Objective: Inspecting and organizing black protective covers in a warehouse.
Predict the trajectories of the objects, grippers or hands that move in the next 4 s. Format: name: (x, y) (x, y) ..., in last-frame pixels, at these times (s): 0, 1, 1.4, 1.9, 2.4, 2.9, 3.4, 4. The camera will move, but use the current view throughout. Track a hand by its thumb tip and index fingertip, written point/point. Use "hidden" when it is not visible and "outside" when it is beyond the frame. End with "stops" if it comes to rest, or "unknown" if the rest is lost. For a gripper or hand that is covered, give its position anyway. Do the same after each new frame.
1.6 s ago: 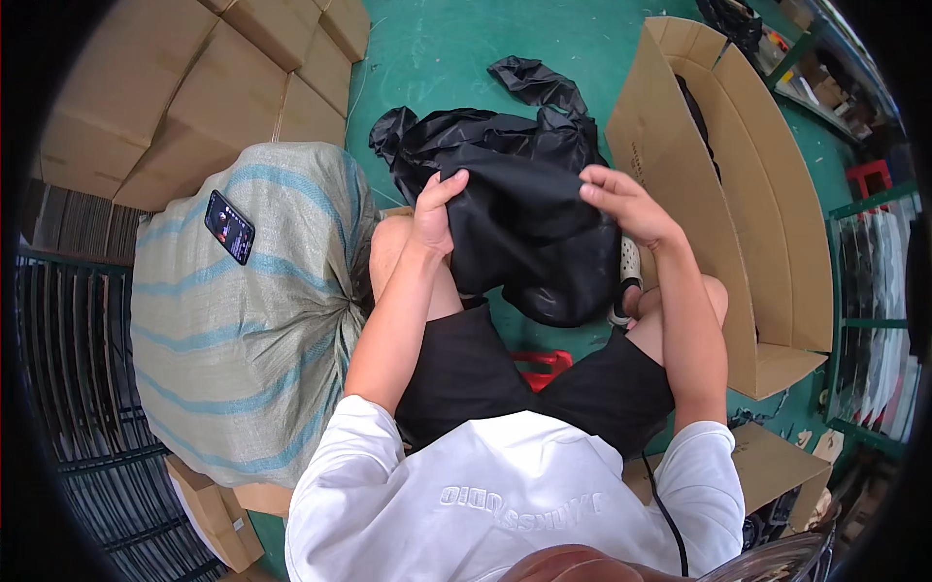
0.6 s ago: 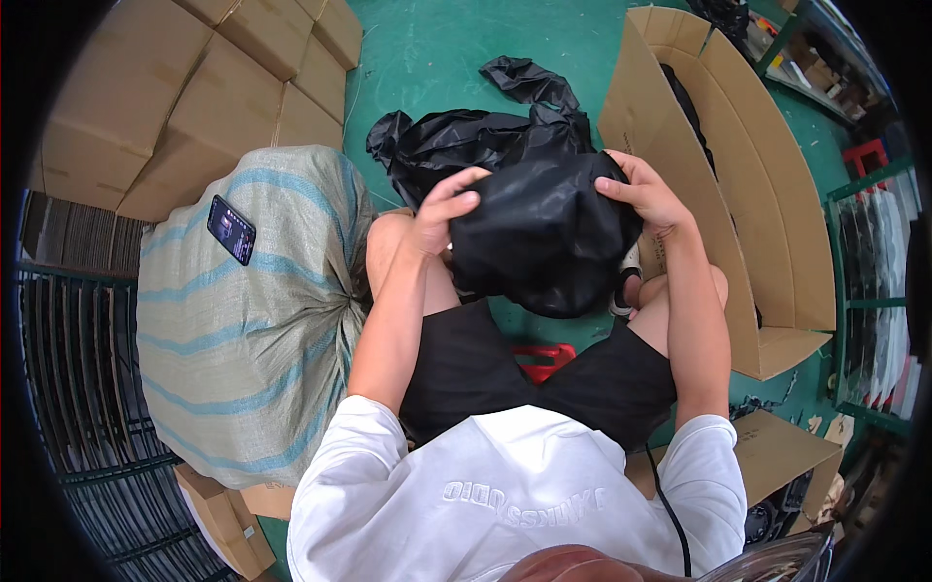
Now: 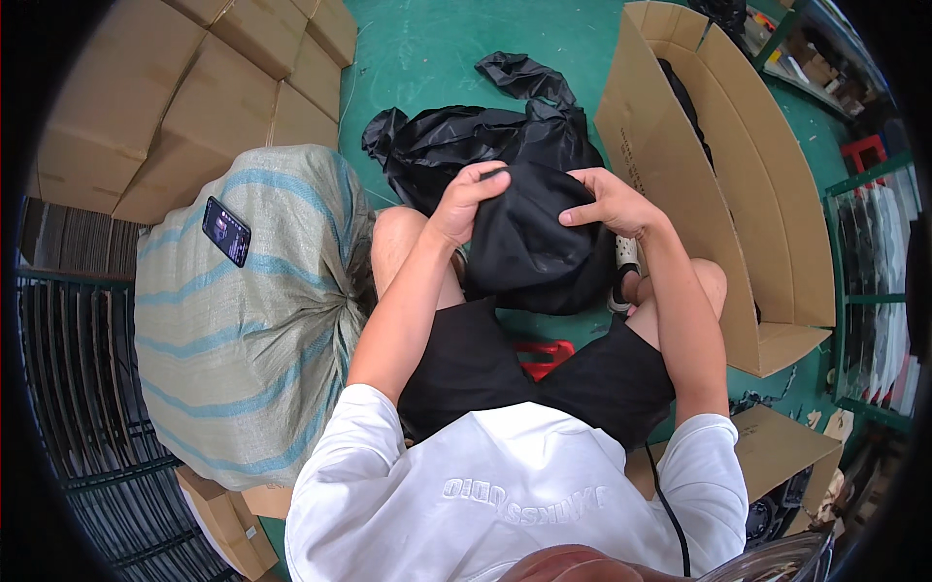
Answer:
black protective cover: (536, 233) (421, 183) (435, 219) (505, 208) (529, 226) (525, 185) (540, 201) (543, 235)
left hand: (505, 174)/(517, 176) (216, 132)/(252, 92) (258, 210)/(285, 174) (438, 160)/(392, 129) (560, 182)/(529, 184) (500, 98)/(491, 128) (494, 165)/(465, 176) (526, 210)/(513, 217)
right hand: (561, 220)/(545, 200) (561, 206)/(535, 180) (513, 218)/(516, 205) (555, 156)/(544, 154) (563, 175)/(561, 175) (614, 177)/(598, 165) (633, 167)/(613, 161) (602, 167)/(576, 171)

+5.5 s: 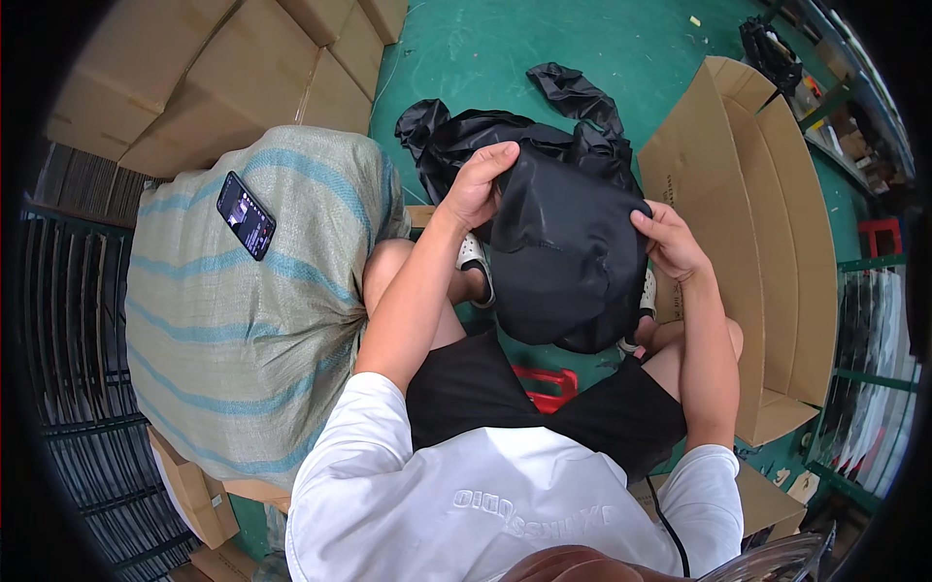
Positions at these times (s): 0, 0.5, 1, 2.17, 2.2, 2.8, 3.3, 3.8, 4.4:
black protective cover: (568, 247) (597, 274) (603, 448) (574, 267) (578, 270) (589, 257) (588, 244) (582, 245) (597, 247)
left hand: (513, 145)/(531, 157) (550, 236)/(555, 241) (481, 536)/(494, 493) (555, 167)/(551, 176) (553, 173)/(547, 181) (534, 218)/(536, 228) (522, 300)/(526, 304) (529, 317)/(528, 317) (534, 316)/(538, 317)
right hand: (633, 216)/(617, 215) (677, 230)/(664, 239) (704, 520)/(684, 509) (622, 176)/(627, 185) (620, 180)/(625, 188) (652, 233)/(647, 242) (632, 318)/(633, 320) (626, 322)/(624, 324) (630, 331)/(634, 332)

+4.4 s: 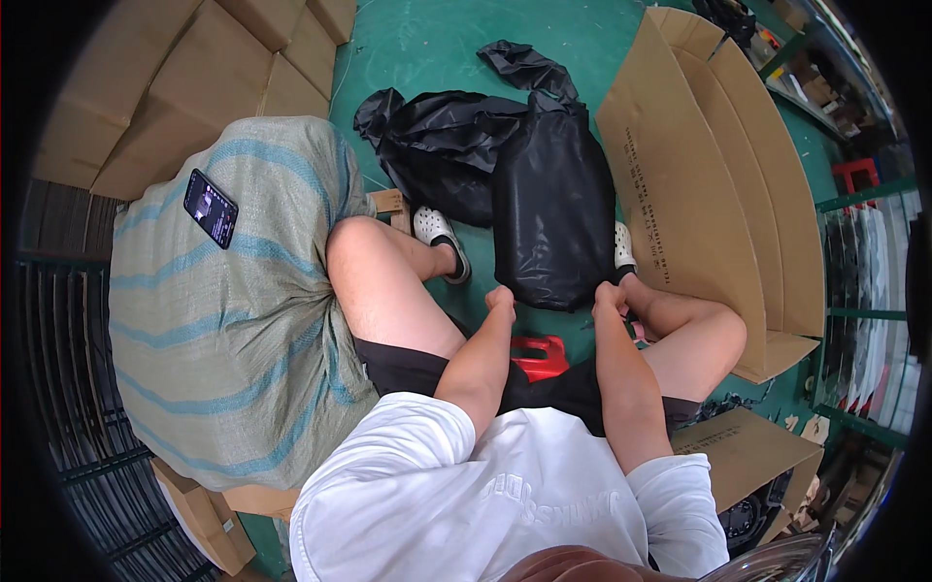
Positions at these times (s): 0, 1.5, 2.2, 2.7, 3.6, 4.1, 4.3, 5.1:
black protective cover: (553, 211) (559, 250) stops
black protective cover: hidden (433, 146) (433, 146) (446, 147) (465, 162) (505, 231) (522, 210) (505, 178)
left hand: (502, 289)/(507, 290) (401, 213)/(394, 222) (437, 156)/(422, 150) (474, 128)/(467, 129) (539, 140)/(503, 115) (457, 176)/(452, 139) (448, 136)/(446, 138) (402, 134)/(450, 135)
right hand: (602, 288)/(607, 289) (536, 247)/(551, 221) unknown

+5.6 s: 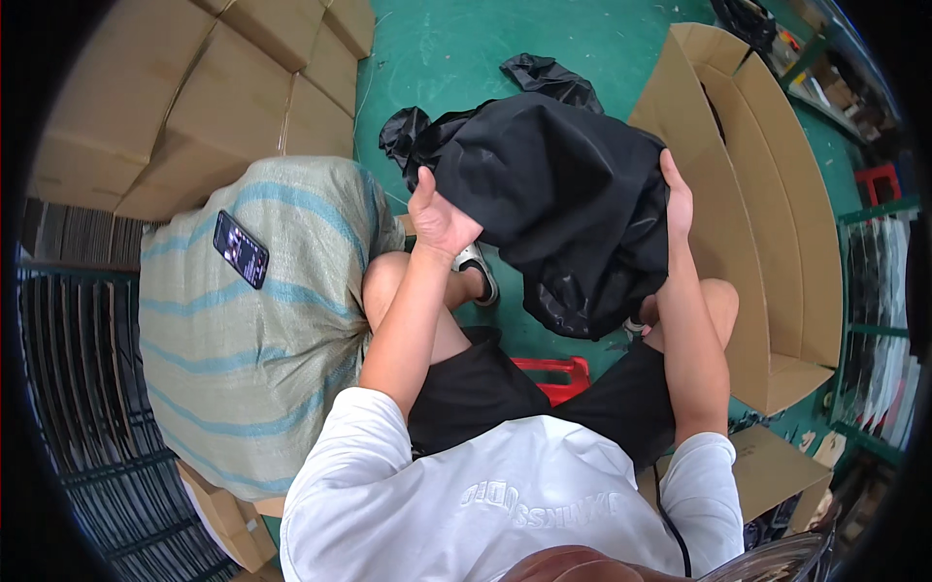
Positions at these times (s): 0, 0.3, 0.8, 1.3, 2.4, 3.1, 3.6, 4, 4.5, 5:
black protective cover: (561, 189) (588, 179) (578, 168) (539, 178) (567, 232) (571, 230) (587, 231) (599, 247) (620, 253) (633, 222)
left hand: (423, 163)/(484, 135) (497, 191)/(502, 203) (522, 179)/(543, 188) (457, 116)/(484, 94) (533, 178)/(553, 185) (482, 145)/(518, 160) (498, 140)/(522, 157) (530, 156)/(544, 175) (555, 234)/(563, 218) (558, 232)/(578, 206)
right hand: (661, 151)/(620, 143) (654, 139)/(612, 123) (660, 167)/(608, 146) (649, 308)/(614, 283) (641, 188)/(620, 177) (678, 253)/(634, 208) (678, 211)/(675, 217) (672, 227)/(670, 231) (701, 212)/(691, 210) (727, 201)/(709, 190)

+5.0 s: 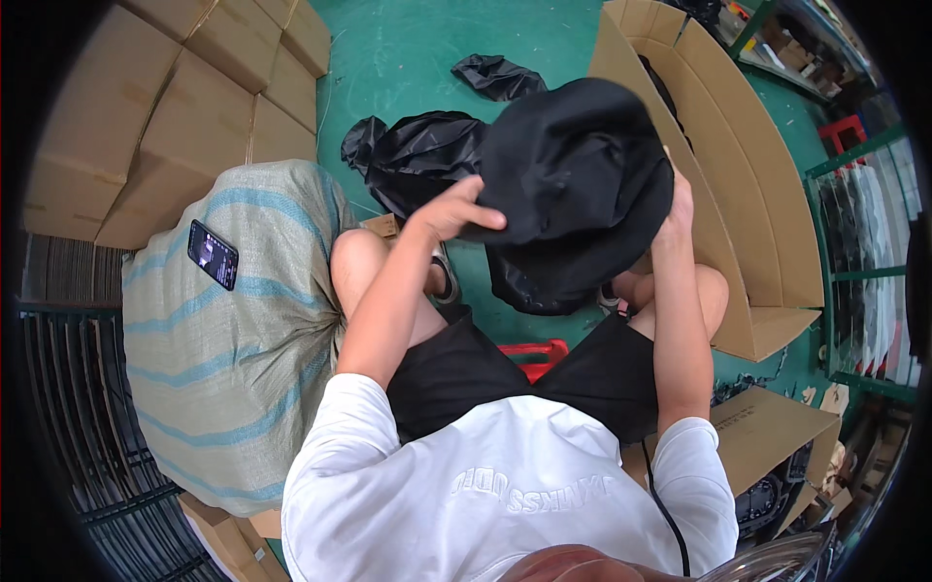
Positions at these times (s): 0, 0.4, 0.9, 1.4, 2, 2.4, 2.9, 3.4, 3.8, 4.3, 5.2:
black protective cover: (575, 182) (541, 179) (524, 196) (524, 203) (546, 288) (539, 213) (542, 234) (542, 228) stops
left hand: (501, 201)/(520, 176) (428, 140)/(452, 134) (405, 156)/(442, 137) (412, 149)/(447, 137) (481, 263)/(486, 253) (476, 125)/(486, 133) (495, 149)/(494, 158) (478, 166)/(476, 180) (493, 254)/(497, 266) (501, 284)/(512, 294) (491, 292)/(505, 304)
right hand: (668, 149)/(647, 141) (674, 146)/(657, 144) (617, 194)/(601, 192) (619, 194)/(608, 184) (656, 265)/(645, 251) (586, 133)/(580, 141) (575, 148)/(579, 154) (602, 167)/(595, 176) (594, 221)/(589, 223) (592, 267)/(604, 288) (602, 291)/(592, 300)

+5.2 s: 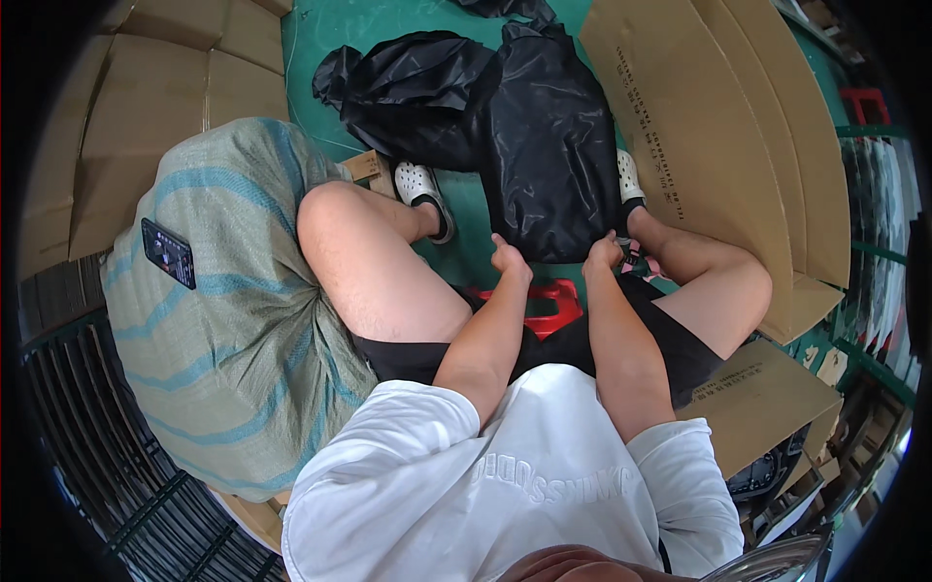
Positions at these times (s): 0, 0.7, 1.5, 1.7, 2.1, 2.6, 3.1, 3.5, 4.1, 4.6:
left hand: (492, 231)/(507, 242) (474, 206)/(491, 224) (480, 174)/(490, 193) (485, 185)/(495, 204) (474, 206)/(475, 224) (514, 175)/(485, 162) (547, 202)/(526, 167) (550, 207)/(530, 168) (554, 208)/(531, 169) (525, 184)/(498, 182)
right hand: (614, 230)/(603, 239) (638, 211)/(628, 223) (617, 174)/(612, 185) (623, 179)/(620, 190) (577, 176)/(596, 160) (537, 220)/(551, 184) (547, 175)/(544, 143) (542, 127)/(554, 94) (557, 112)/(590, 89) (556, 110)/(589, 88)

